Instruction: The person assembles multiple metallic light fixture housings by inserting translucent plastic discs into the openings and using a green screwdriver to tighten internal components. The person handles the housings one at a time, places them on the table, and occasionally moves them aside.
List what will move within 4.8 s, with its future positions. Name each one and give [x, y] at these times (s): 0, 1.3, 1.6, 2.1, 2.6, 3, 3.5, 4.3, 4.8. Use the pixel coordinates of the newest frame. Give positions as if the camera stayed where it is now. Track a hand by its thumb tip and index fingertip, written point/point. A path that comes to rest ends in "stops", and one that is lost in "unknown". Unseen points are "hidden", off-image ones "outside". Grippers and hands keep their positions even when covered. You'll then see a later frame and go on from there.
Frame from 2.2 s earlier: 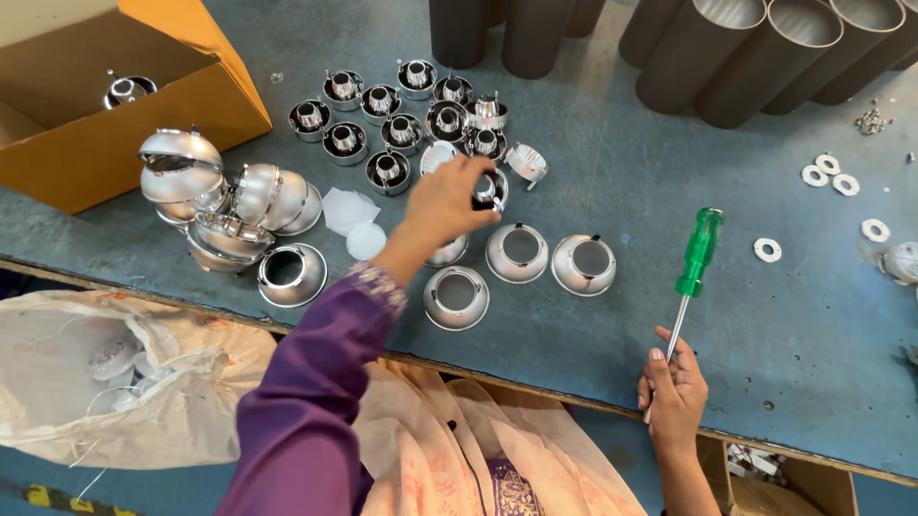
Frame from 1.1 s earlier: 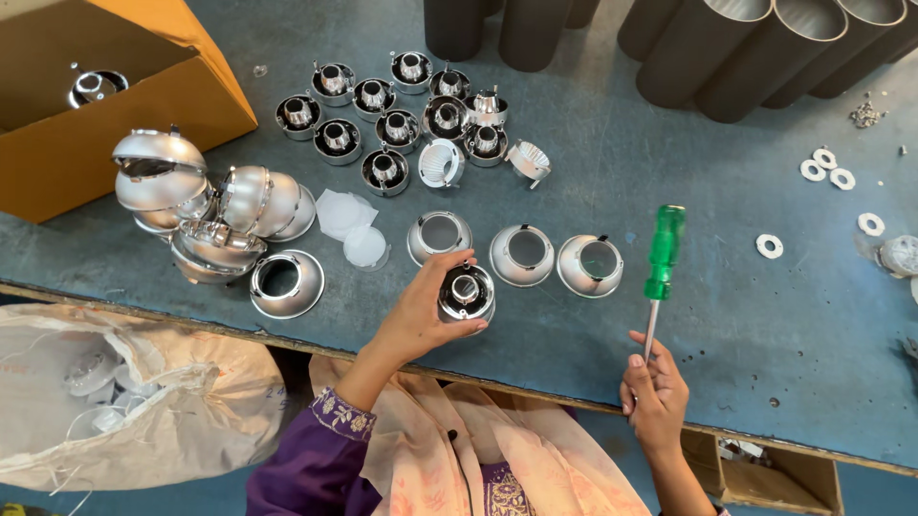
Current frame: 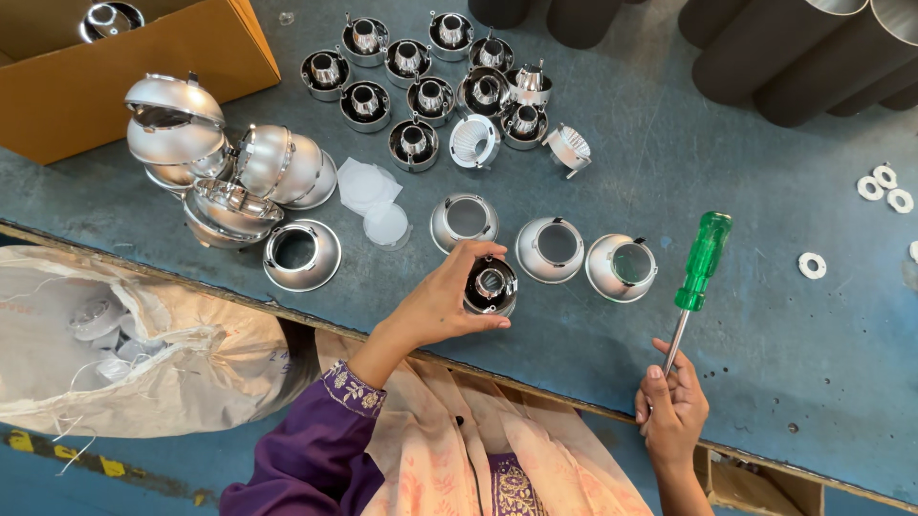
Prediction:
green-handled screwdriver: [688, 304] [677, 310] [664, 310] [601, 346] [558, 337] [564, 333] [559, 344] [593, 388] [598, 346]
silver dome housing: [491, 297] [503, 268] [495, 274] [476, 290] [474, 299] [466, 299] [484, 326] [502, 314] [495, 325]
chrome reflector insert: [488, 284] [477, 290] [478, 287] [484, 289] [484, 286] [474, 276] [490, 300] [513, 301] [513, 308]
left hand: [505, 325]/[499, 249] [501, 322]/[491, 261] [501, 318]/[498, 259] [500, 319]/[493, 263] [498, 321]/[493, 265] [509, 311]/[456, 238] [474, 339]/[491, 265] [518, 350]/[511, 274] [516, 353]/[509, 281]
right hand: [653, 368]/[655, 345] [639, 375]/[648, 349] [643, 371]/[639, 344] [609, 413]/[605, 379] [591, 408]/[588, 377] [587, 409]/[576, 379] [585, 420]/[574, 389] [637, 457]/[630, 424] [655, 425]/[631, 378]

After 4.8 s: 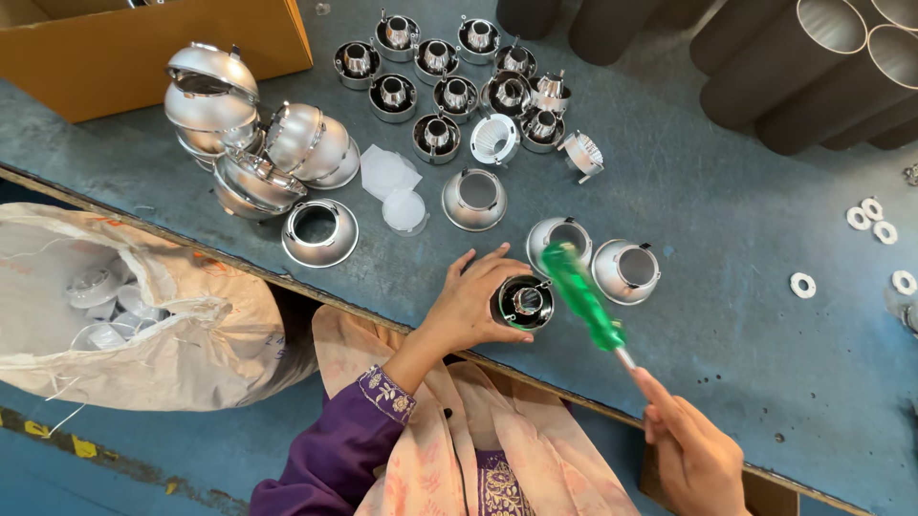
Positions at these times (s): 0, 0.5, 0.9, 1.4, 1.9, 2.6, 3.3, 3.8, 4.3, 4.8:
green-handled screwdriver: [610, 338] [601, 330] [653, 305] [637, 299] [622, 305] [627, 305] [587, 258] [589, 265] stops
silver dome housing: [522, 305] [513, 301] outside hidden hidden hidden hidden hidden hidden hidden
silver dome housing: [475, 199] [475, 199] [475, 199] [481, 191] [487, 275] [486, 276] [522, 306] stops
chrome reflector insert: [526, 301] [517, 292] outside [61, 4] stops
chrome reflector insert: [436, 138] [436, 138] [436, 138] [436, 138] [436, 138] [440, 134] [514, 306] [533, 297] [537, 302] [529, 299]
left hand: [529, 342]/[528, 273] [525, 336]/[521, 263] outside [490, 196]/[472, 135] [516, 288]/[496, 230] [459, 166]/[438, 112] [527, 340]/[520, 272] [549, 339]/[550, 270] [547, 340]/[550, 278] [539, 337]/[541, 273]
right hand: [659, 416]/[641, 369] [627, 397]/[623, 363] [634, 372]/[627, 346] [632, 366]/[622, 338] [621, 371]/[611, 344] [624, 372]/[614, 344] [587, 324]/[579, 307] [578, 331]/[580, 307] [570, 337]/[580, 308] [578, 340]/[582, 313]

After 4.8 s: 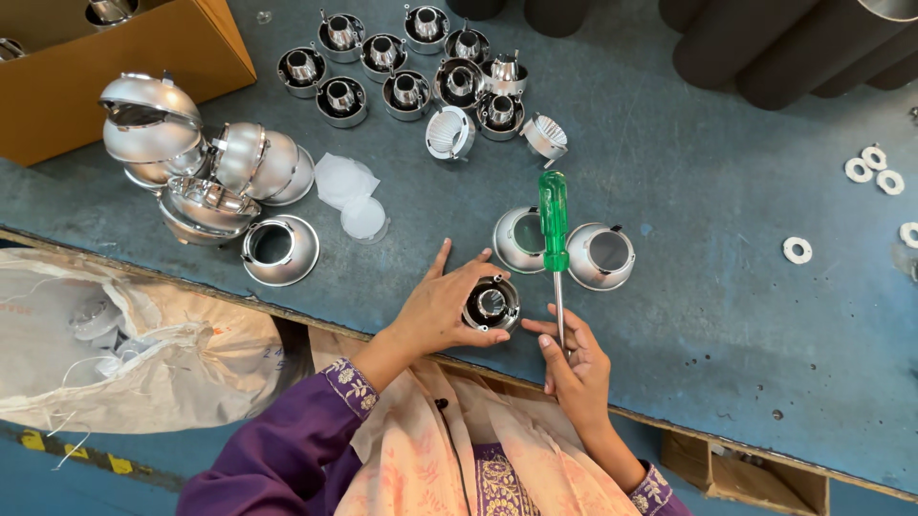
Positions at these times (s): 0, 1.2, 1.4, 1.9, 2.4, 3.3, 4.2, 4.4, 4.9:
green-handled screwdriver: [556, 262] [572, 363] [593, 346] [569, 330] [627, 337] [574, 327] [585, 311] [592, 273] [606, 267]
silver dome housing: [492, 307] [488, 313] [485, 310] [484, 310] [494, 305] [501, 298] [479, 314] [304, 179] outside
chrome reflector insert: [491, 302] [487, 306] [483, 303] [485, 302] [493, 300] [501, 290] [492, 301] [322, 178] outside
left hand: [504, 340]/[501, 274] [508, 342]/[496, 272] [488, 343]/[492, 261] [504, 342]/[484, 266] [518, 331]/[490, 268] [527, 333]/[482, 251] [517, 329]/[482, 260] [381, 200]/[307, 125] outside
right hand: [548, 338]/[551, 309] [603, 435]/[601, 403] [610, 423]/[600, 394] [608, 409]/[603, 370] [626, 419]/[625, 378] [605, 427]/[604, 376] [586, 367]/[592, 332] [586, 353]/[596, 315] [593, 345]/[603, 308]

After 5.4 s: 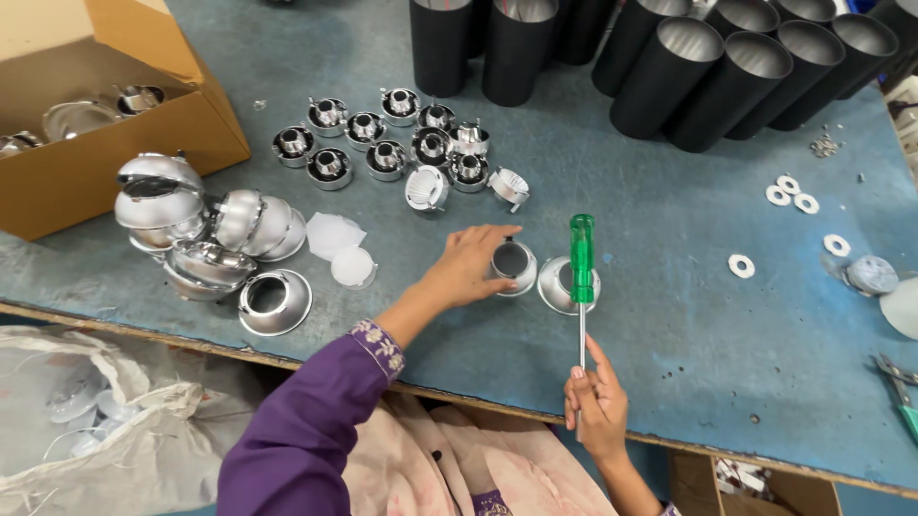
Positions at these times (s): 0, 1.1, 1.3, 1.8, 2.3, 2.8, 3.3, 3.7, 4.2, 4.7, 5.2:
green-handled screwdriver: [582, 295] [571, 296] [574, 298] [558, 297] [514, 253] [521, 256] [506, 256] [500, 257] stops
silver dome housing: [509, 267] [462, 328] [462, 328] [462, 328] [467, 327] [465, 332] [469, 333] [473, 331] [474, 329] [475, 330] [475, 336]
chrome reflector insert: [426, 188] [429, 190] [425, 196] [456, 244] [425, 300] [402, 291] [466, 323] stops
left hand: [514, 290]/[519, 227] [433, 219]/[444, 170] [433, 220]/[430, 176] [452, 250]/[444, 232] [430, 306]/[408, 285] [421, 315]/[398, 273] [471, 356]/[464, 289] [479, 359]/[483, 291] [478, 357]/[488, 294] [479, 370]/[485, 296] [480, 361]/[487, 307]
right hand: [577, 371]/[582, 337] [569, 371]/[574, 338] [570, 374]/[577, 339] [503, 381]/[548, 329] [486, 342]/[516, 294] [501, 337]/[523, 296] [488, 351]/[513, 294] [488, 355]/[508, 293] stops

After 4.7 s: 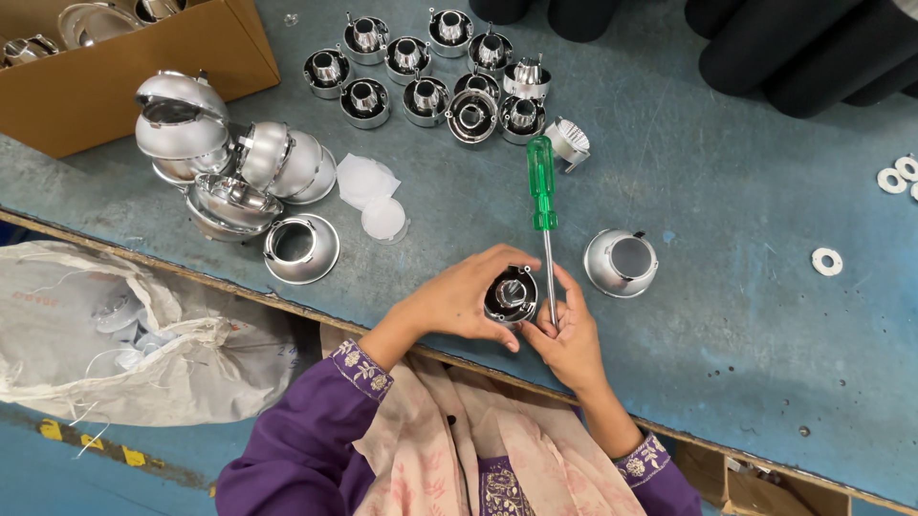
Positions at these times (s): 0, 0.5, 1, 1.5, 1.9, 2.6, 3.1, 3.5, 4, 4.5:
green-handled screwdriver: [545, 222] [543, 228] [577, 308] [614, 336] [613, 336] [598, 334] [600, 385] [594, 397] [623, 361] [603, 324]
silver dome housing: [511, 298] [509, 304] [522, 291] [529, 292] [526, 293] [518, 286] [517, 293] [517, 293] [517, 292] [523, 289]
chrome reflector insert: [512, 294] [508, 297] [522, 286] [527, 288] [525, 287] [518, 275] [522, 282] stops
left hand: [514, 347]/[529, 266] [515, 336]/[528, 278] [541, 320]/[525, 260] [554, 326]/[525, 256] [552, 326]/[525, 257] [529, 324]/[507, 238] [519, 328]/[525, 254] [518, 327]/[524, 254] [528, 335]/[513, 250] [549, 327]/[508, 243]
right hand: [519, 327]/[550, 265] [521, 332]/[548, 269] [594, 393]/[597, 351] [625, 429]/[634, 390] [619, 429]/[628, 388] [614, 429]/[617, 384] [624, 469]/[631, 435] [618, 473]/[619, 436] [631, 440]/[633, 404] [626, 418]/[631, 370]

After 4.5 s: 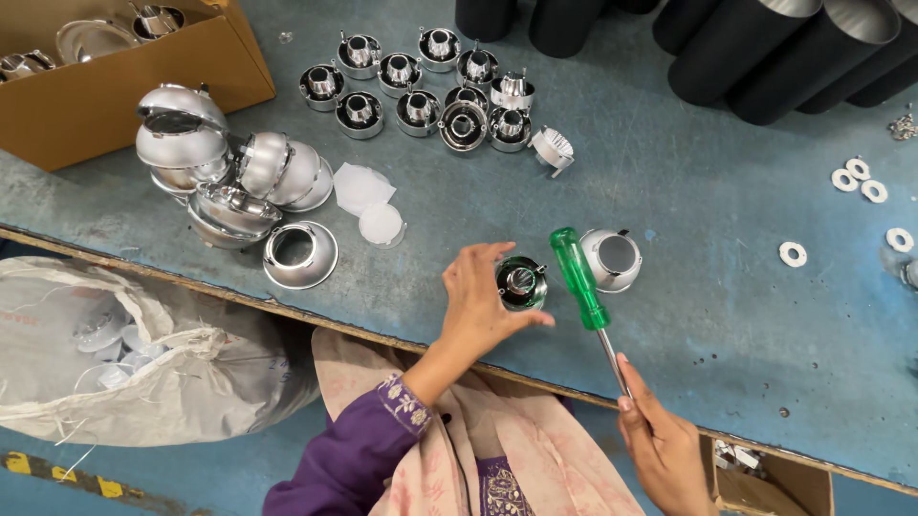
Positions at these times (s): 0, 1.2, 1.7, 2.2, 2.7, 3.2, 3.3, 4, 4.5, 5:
green-handled screwdriver: [595, 318] [564, 318] [573, 302] [591, 269] [672, 268] [677, 268] [673, 266] [639, 263] [642, 263] [632, 267]
silver dome housing: [519, 287] [502, 290] [503, 284] outside [53, 11] [28, 51] stops
silver dome housing: [610, 259] [610, 259] [610, 259] [610, 259] [610, 259] [596, 264] [552, 267] [492, 294] [492, 294] [500, 296]
chrome reflector insert: [521, 281] [502, 283] [503, 277] [37, 12] hidden hidden hidden hidden hidden hidden
chrome reflector insert: [463, 126] [463, 126] [463, 126] [463, 126] [463, 126] [463, 126] [463, 126] [459, 124] [481, 177] [500, 288]
left hand: [545, 323]/[503, 243] [515, 319]/[498, 252] [514, 314]/[497, 248] [129, 28]/outside [488, 201]/[480, 148] [604, 287]/[612, 216] [567, 289]/[560, 219] [443, 154]/[475, 107] [491, 215]/[482, 145] [520, 316]/[498, 256]
right hand: [622, 407]/[624, 361] [618, 400]/[608, 359] [615, 388]/[611, 344] [600, 345]/[600, 307] [645, 341]/[661, 305] [654, 341]/[665, 305] [651, 340]/[661, 304] [624, 341]/[636, 304] stops

